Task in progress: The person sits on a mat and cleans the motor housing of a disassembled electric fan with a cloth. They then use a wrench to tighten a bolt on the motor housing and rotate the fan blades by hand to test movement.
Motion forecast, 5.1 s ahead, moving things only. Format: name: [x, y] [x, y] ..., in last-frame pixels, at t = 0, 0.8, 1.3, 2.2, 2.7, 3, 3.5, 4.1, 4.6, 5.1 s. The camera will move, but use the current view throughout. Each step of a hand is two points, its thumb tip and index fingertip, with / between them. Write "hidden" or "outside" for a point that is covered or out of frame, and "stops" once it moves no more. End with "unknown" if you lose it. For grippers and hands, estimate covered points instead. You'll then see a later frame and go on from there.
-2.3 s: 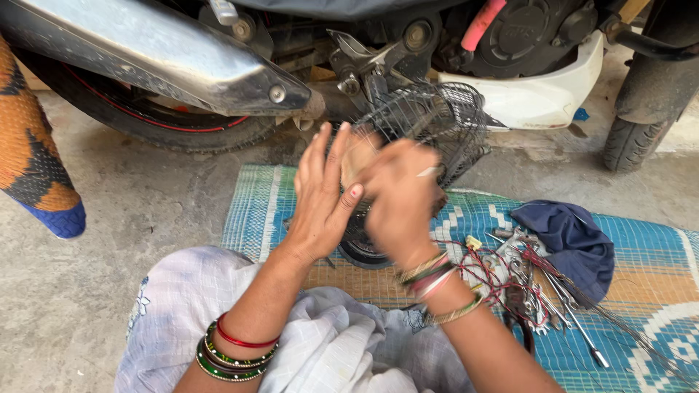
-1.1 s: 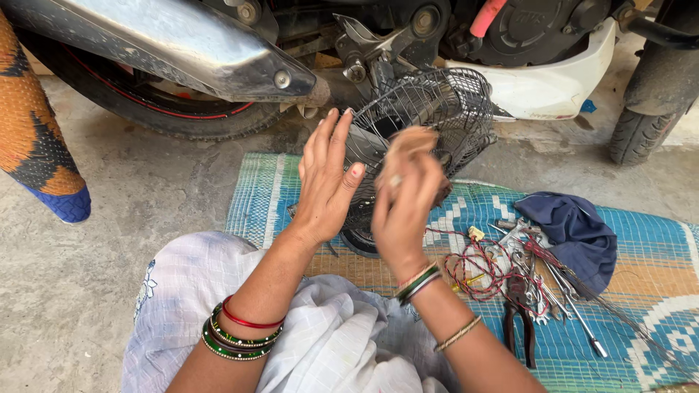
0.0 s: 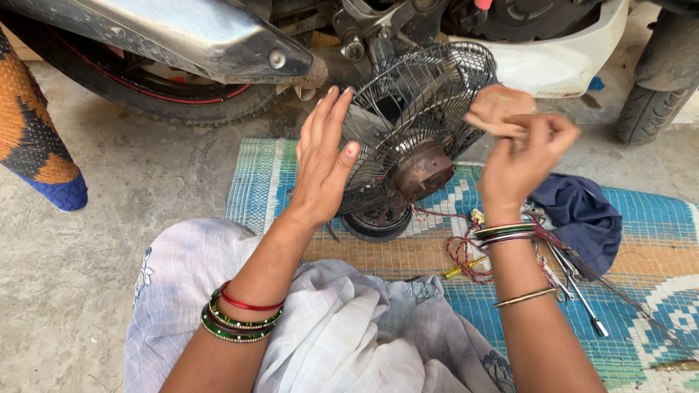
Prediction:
black wire-cage electric fan: [406, 136] [407, 135] [420, 134] [406, 137] [411, 142] [413, 140] [441, 140] [430, 169] [404, 155] [408, 156]
tan cleaning cloth: [500, 111] [417, 170] [433, 176] [416, 254] [427, 205] [424, 206] [474, 200] [476, 224] [453, 192] [459, 188]
left hand: [355, 145]/[346, 94] [356, 138]/[348, 96] [361, 130]/[349, 94] [411, 192]/[397, 175] [398, 169]/[393, 179] [403, 158]/[422, 173] [418, 185]/[442, 189] [422, 175]/[433, 205] [400, 152]/[416, 175] [397, 152]/[409, 173]
right hand: [498, 142]/[494, 139] [408, 203]/[401, 189] [430, 201]/[423, 187] [439, 241]/[435, 235] [459, 175]/[449, 164] [444, 171]/[446, 158] [498, 154]/[481, 149] [490, 170]/[472, 171] [451, 219]/[452, 208] [453, 220]/[461, 200]

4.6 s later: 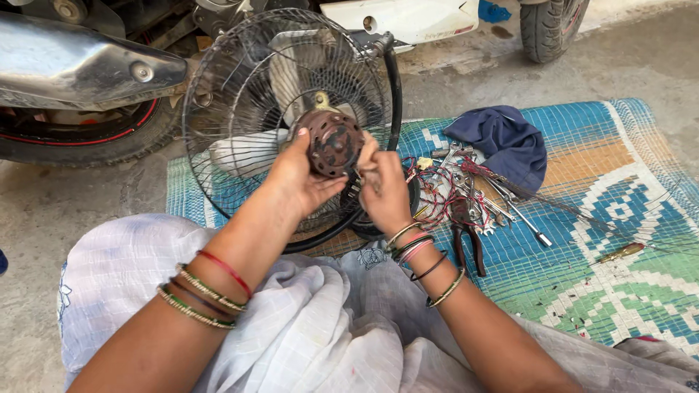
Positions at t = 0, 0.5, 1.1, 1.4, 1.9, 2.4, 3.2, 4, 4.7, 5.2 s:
tan cleaning cloth: [366, 153] [359, 147] [373, 160] [390, 123] [407, 126] [424, 129] [402, 153] [412, 152] [401, 174] [362, 126]
left hand: [303, 128]/[332, 147] [298, 129]/[324, 147] [297, 138]/[325, 154] [300, 137]/[329, 155] [301, 146]/[329, 162] [297, 148]/[328, 166] [297, 147]/[327, 165] [317, 151]/[340, 171] [314, 146]/[336, 168] [311, 147]/[334, 168]
right hand: [373, 179]/[370, 168] [365, 179]/[368, 157] [382, 169]/[382, 164] [406, 146]/[406, 139] [402, 145]/[405, 127] [410, 138]/[408, 127] [386, 154]/[397, 132] [419, 137]/[422, 128] [396, 177]/[402, 170] [360, 137]/[364, 124]

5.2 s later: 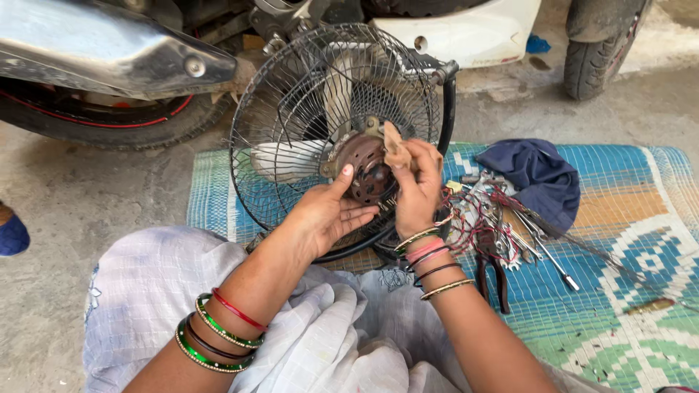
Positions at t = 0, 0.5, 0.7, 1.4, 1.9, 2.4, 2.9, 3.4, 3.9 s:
tan cleaning cloth: [395, 150] [421, 122] [413, 141] [477, 154] [505, 177] [463, 199] [475, 197] [468, 206] [468, 206]
right hand: [397, 163]/[403, 150] [421, 145]/[430, 139] [421, 141]/[415, 125] [501, 132]/[490, 130] [526, 150]/[529, 145] [425, 257]/[423, 252] [453, 209]/[453, 205] [523, 235]/[526, 230] [520, 255]/[525, 251]

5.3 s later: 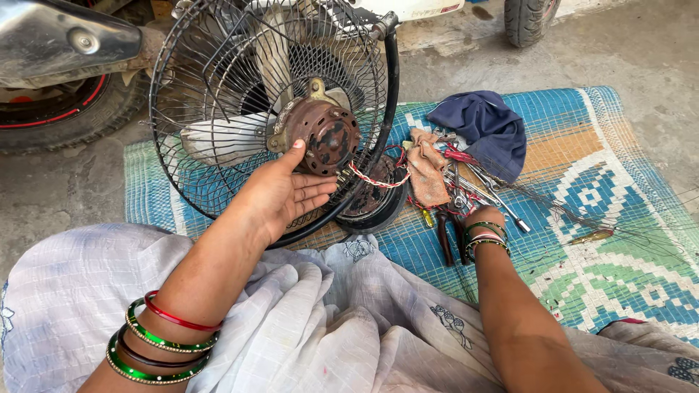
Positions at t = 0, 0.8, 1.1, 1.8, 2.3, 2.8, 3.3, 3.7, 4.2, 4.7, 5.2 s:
tan cleaning cloth: [427, 169] [427, 169] [420, 154] [407, 150] stops
small silver wrench with red band: hidden hidden hidden hidden hidden hidden hidden hidden hidden [502, 221] [480, 118]
dark-handled pliers: [449, 231] [449, 231] [449, 231] [441, 223] [434, 217] [444, 228] stops
left hand: [298, 141]/[324, 164] [291, 141]/[316, 161] [292, 139]/[320, 160] [293, 140]/[320, 160] [295, 141]/[322, 161] [301, 144]/[323, 161] [305, 149]/[326, 163] [312, 147]/[332, 162] [310, 147]/[331, 165] [301, 146]/[323, 165] [291, 139]/[319, 163]
right hand: [471, 217]/[477, 215] [478, 177]/[481, 177] [417, 197]/[425, 192] [432, 184]/[431, 192] [456, 210]/[463, 201] [466, 212]/[468, 196] [489, 214]/[511, 202] [512, 164]/[542, 134] [512, 228]/[514, 228] [511, 213]/[517, 226] [465, 132]/[471, 119]

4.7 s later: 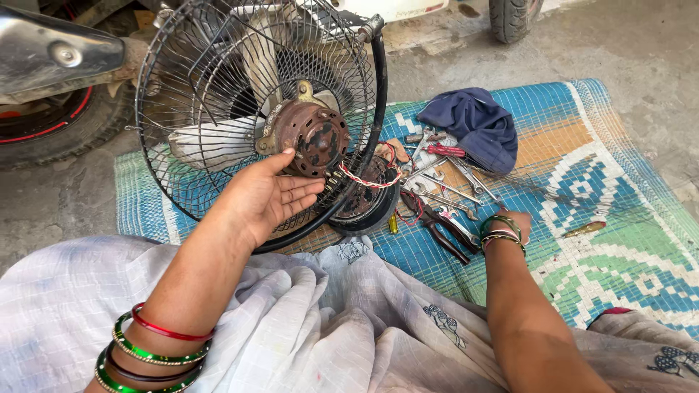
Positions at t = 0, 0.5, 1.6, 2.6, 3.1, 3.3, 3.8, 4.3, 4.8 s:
small silver wrench with red band: [497, 214] [469, 113] [321, 150] [345, 157] [350, 149] [329, 169] [318, 161] [310, 157] [307, 155]
left hand: [289, 150]/[313, 168] [279, 143]/[308, 165] [269, 134]/[309, 158] [249, 129]/[292, 153] [251, 130]/[297, 155] [251, 131]/[296, 158] [252, 133]/[306, 159] [256, 132]/[309, 157] [255, 128]/[309, 155]
right hand: [505, 206]/[511, 219] [455, 127]/[461, 114] [333, 151]/[333, 150] [353, 164]/[353, 168] [341, 155]/[348, 159] [328, 169]/[325, 164] [330, 166]/[318, 154] [323, 160]/[309, 143] [313, 161]/[307, 146]

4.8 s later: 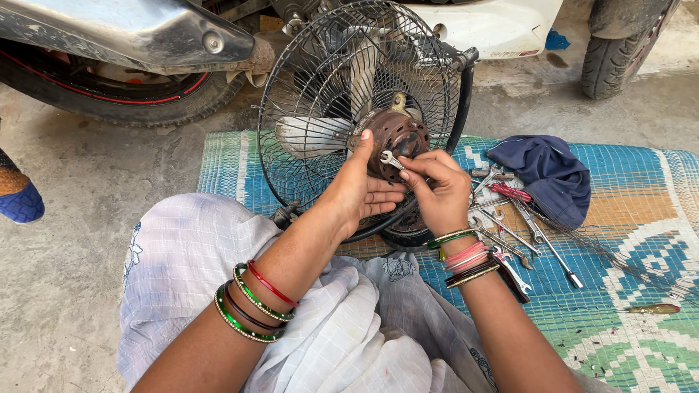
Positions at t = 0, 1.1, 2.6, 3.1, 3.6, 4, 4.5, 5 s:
black wire-cage electric fan: [364, 122] [388, 126] [381, 124] [381, 128] stops
small silver wrench with red band: [400, 166] [394, 178] [383, 184] [377, 185] [379, 187] [384, 182] [375, 190] [384, 184]
left hand: [361, 133]/[393, 165] [386, 140]/[372, 191] [364, 113]/[290, 50] [368, 112]/[296, 49] [366, 116]/[290, 56] [357, 119]/[281, 62] stops
right hand: [403, 172]/[402, 158] [397, 185]/[400, 178] [383, 190]/[388, 199] [374, 192]/[371, 202] [374, 189]/[362, 199] [380, 186]/[373, 196] [373, 196]/[364, 211] [382, 189]/[378, 208]

